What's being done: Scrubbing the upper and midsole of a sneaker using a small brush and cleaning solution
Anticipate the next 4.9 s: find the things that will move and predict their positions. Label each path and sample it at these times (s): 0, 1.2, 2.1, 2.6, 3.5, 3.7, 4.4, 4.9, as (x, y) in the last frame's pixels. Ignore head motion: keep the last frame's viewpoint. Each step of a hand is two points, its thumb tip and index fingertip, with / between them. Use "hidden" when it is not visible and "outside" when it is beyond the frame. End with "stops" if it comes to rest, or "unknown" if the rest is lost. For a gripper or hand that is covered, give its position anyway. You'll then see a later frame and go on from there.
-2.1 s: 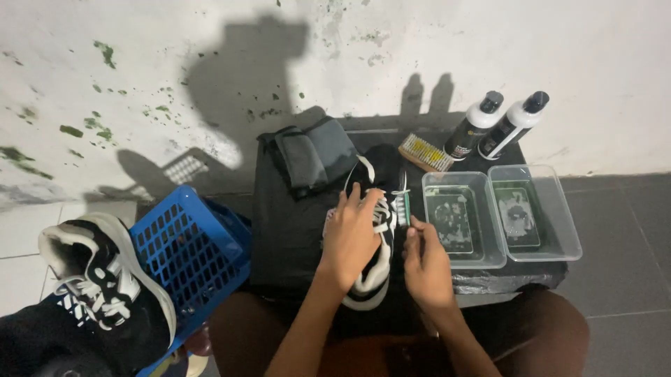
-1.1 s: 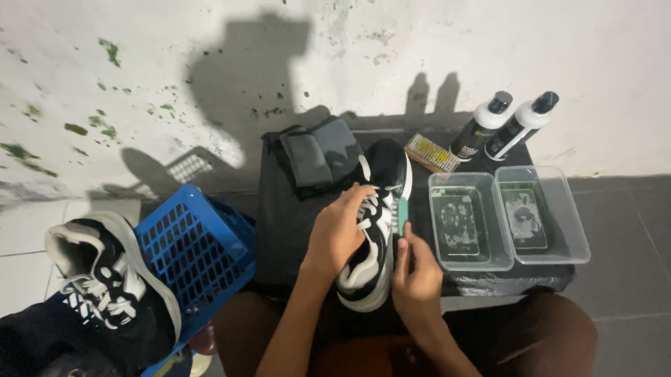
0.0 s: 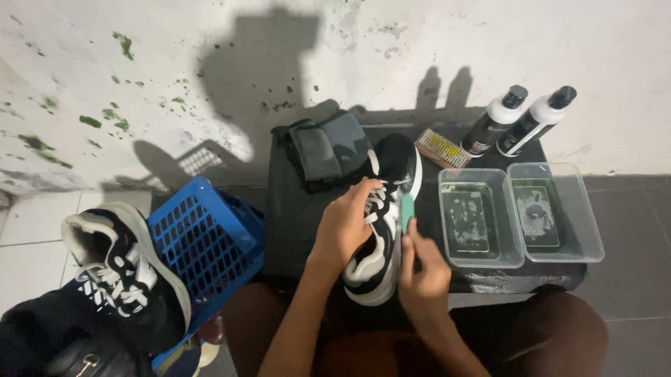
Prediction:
small green brush: (407, 217) (404, 217) (400, 213) (402, 213) (393, 219) (403, 207) (400, 206) (395, 229)
right hand: (405, 239)/(408, 221) (407, 247)/(409, 224) (402, 238)/(404, 219) (402, 234)/(404, 215) (398, 247)/(398, 226) (404, 228)/(409, 211) (400, 229)/(402, 209) (399, 253)/(401, 236)

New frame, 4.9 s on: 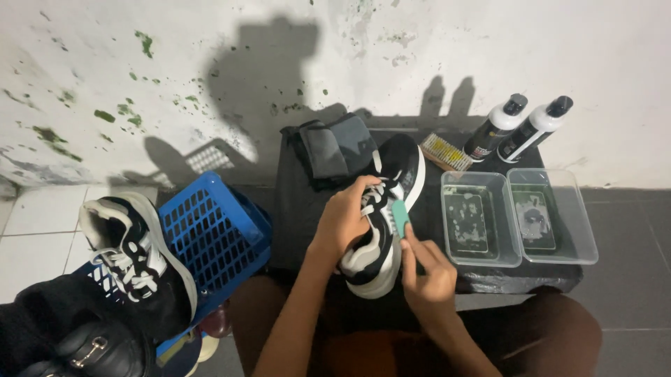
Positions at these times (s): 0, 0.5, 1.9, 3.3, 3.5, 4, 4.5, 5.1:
small green brush: (401, 222) (402, 213) (399, 207) (408, 201) (455, 200) (408, 210) (396, 210) (389, 204)
right hand: (404, 246)/(406, 229) (404, 240)/(406, 221) (401, 229)/(403, 211) (411, 221)/(413, 206) (455, 216)/(462, 206) (418, 234)/(418, 218) (406, 234)/(403, 217) (399, 222)/(395, 210)

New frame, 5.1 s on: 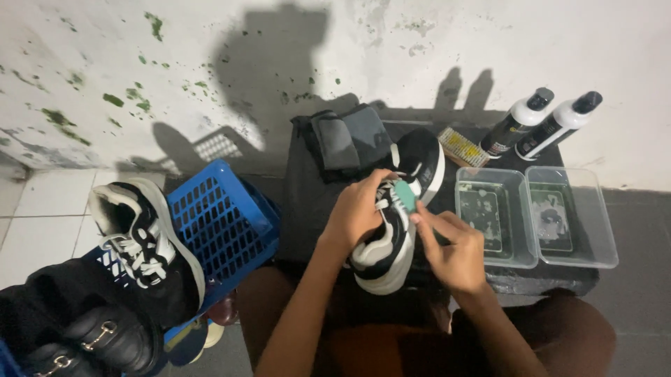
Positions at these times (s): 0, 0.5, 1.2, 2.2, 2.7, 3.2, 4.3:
small green brush: (407, 200) (406, 205) (405, 210) (420, 186) (411, 202) (423, 190) (500, 194)
right hand: (416, 218)/(413, 206) (415, 224)/(410, 212) (413, 228)/(410, 221) (424, 202)/(425, 194) (418, 217)/(416, 210) (425, 201)/(430, 197) (502, 214)/(515, 204)

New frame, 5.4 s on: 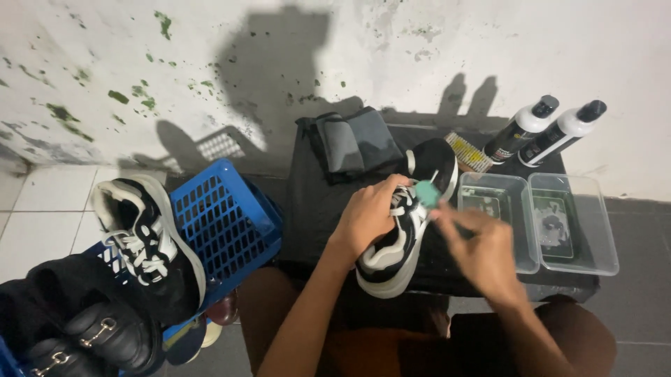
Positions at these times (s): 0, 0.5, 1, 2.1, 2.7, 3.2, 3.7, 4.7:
small green brush: (431, 199) (435, 194) (422, 212) (443, 211) (432, 230) (495, 216) (439, 210) (433, 215)
right hand: (433, 216)/(433, 212) (438, 207)/(440, 205) (423, 227)/(424, 220) (442, 234)/(445, 225) (435, 254)/(436, 242) (498, 231)/(505, 227) (437, 225)/(439, 219) (430, 236)/(437, 224)

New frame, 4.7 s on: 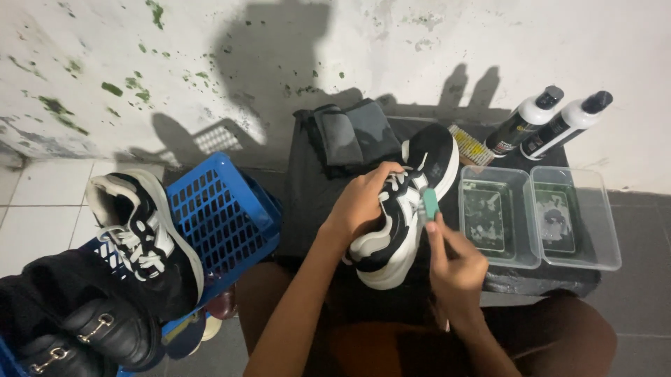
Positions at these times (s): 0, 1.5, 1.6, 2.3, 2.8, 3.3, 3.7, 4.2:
small green brush: (431, 208) (435, 208) (423, 222) (420, 220) (414, 222) (421, 206) (410, 220) (421, 202)
right hand: (428, 230)/(435, 218) (430, 234)/(434, 219) (422, 246)/(425, 233) (424, 241)/(419, 232) (414, 249)/(418, 231) (423, 221)/(426, 214) (413, 239)/(417, 231) (426, 218)/(427, 209)

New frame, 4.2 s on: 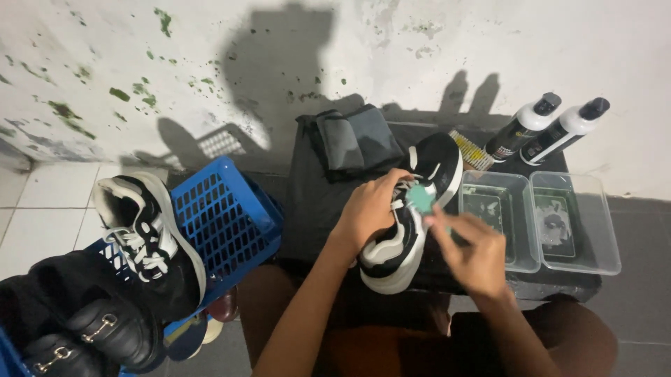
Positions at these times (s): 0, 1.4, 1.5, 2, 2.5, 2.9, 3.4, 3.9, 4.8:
small green brush: (424, 204) (487, 208) (472, 203) (422, 211) (411, 226) (415, 224) (432, 190) (427, 200) (424, 202)
right hand: (429, 220)/(430, 211) (488, 218)/(500, 214) (475, 220)/(486, 212) (429, 226)/(430, 217) (415, 242)/(418, 236) (421, 243)/(423, 231) (434, 204)/(438, 199) (426, 215)/(434, 211) (425, 217)/(431, 213)

